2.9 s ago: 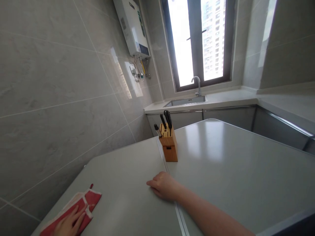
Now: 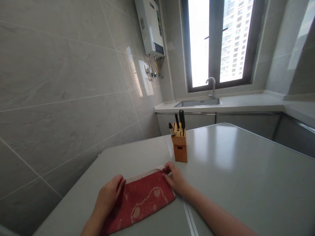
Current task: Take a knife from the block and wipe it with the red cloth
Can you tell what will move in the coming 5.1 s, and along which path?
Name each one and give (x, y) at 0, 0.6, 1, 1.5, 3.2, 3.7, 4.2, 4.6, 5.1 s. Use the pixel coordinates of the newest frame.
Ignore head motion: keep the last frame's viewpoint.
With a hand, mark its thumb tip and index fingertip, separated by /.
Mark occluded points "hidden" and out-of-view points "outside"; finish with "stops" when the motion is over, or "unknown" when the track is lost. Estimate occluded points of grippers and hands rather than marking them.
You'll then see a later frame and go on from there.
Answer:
red patterned cloth: (141, 199) (138, 199) (138, 198) (138, 197) (170, 201) (160, 204) (163, 201) (161, 201) (162, 198)
black-handled kitchen knife: (172, 130) (172, 130) (172, 130) (172, 130) (172, 130) (172, 130) (172, 130) (171, 129) (170, 123)
left hand: (124, 181)/(123, 184) (127, 177)/(125, 181) (117, 186)/(118, 180) (115, 186)/(117, 181) (158, 198)/(164, 189) unknown
right hand: (166, 174)/(165, 171) (162, 188)/(163, 185) (162, 185)/(158, 178) (163, 185)/(159, 170) (174, 167)/(171, 166) stops

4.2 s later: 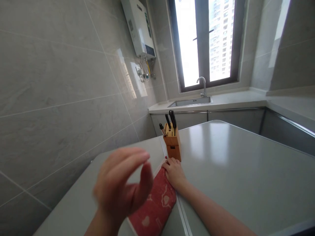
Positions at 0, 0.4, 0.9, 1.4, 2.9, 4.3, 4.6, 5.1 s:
red patterned cloth: (157, 203) (154, 203) (155, 200) (153, 199) (150, 195) (147, 211) (150, 208) (151, 206)
black-handled kitchen knife: (163, 130) (162, 130) (160, 124) (128, 140) (148, 161) (160, 167) (162, 167) (161, 172)
left hand: (147, 161)/(146, 152) (166, 132)/(161, 124) (162, 118)/(161, 119) (110, 140)/(110, 138) (141, 177)/(144, 169) (151, 185)/(156, 185) (153, 185)/(157, 188) (153, 187)/(158, 180)
right hand: (166, 168)/(163, 168) (166, 170)/(163, 170) (165, 170)/(163, 169) (165, 171)/(162, 170) (164, 166)/(164, 164) (152, 175)/(152, 176) (154, 173)/(154, 174) (151, 181)/(151, 177)

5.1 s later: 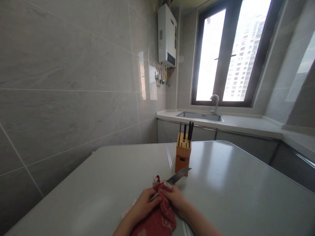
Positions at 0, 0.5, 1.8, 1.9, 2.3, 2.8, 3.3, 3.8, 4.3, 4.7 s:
red patterned cloth: (158, 218) (158, 212) (160, 209) (161, 210) (160, 212) (158, 215) stops
left hand: (164, 197)/(168, 191) (160, 193)/(162, 197) (161, 198)/(163, 198) (160, 198)/(162, 197) (161, 198)/(163, 199) (161, 198)/(162, 200) (161, 197)/(162, 200) (161, 198)/(162, 199) stops

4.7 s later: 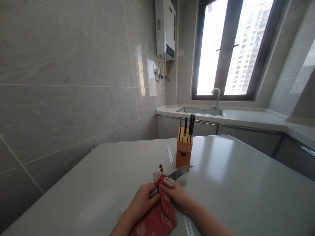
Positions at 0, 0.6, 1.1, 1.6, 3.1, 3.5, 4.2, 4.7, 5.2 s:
left hand: (162, 194)/(164, 193) (161, 194)/(164, 193) (161, 192)/(163, 190) (162, 195)/(162, 196) (161, 193)/(162, 196) (161, 193)/(162, 196) (159, 190)/(158, 194) (157, 186)/(155, 192) (160, 189)/(159, 194)
right hand: (161, 185)/(159, 182) (161, 186)/(159, 183) (162, 186)/(159, 183) (162, 187)/(158, 181) (164, 184)/(162, 180) (164, 183)/(161, 179) (165, 180)/(162, 178) (165, 180)/(164, 176) (163, 192)/(163, 183)

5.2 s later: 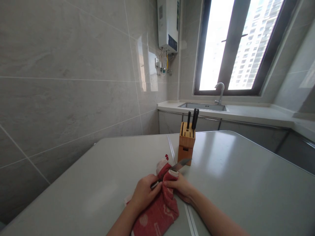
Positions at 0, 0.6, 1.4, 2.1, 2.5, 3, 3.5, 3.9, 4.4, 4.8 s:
black-handled kitchen knife: (170, 172) (166, 165) (170, 172) stops
right hand: (165, 185)/(165, 176) (168, 172)/(164, 170) (165, 178)/(163, 174) (167, 176)/(165, 172) (167, 174)/(167, 170) (170, 172)/(168, 169) stops

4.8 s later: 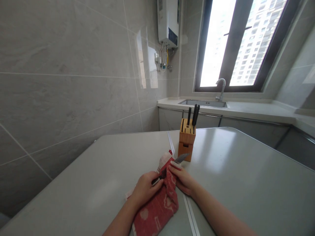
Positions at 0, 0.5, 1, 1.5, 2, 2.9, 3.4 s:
left hand: (162, 180)/(162, 184) (159, 177)/(160, 177) (158, 173)/(153, 181) (159, 177)/(154, 181) stops

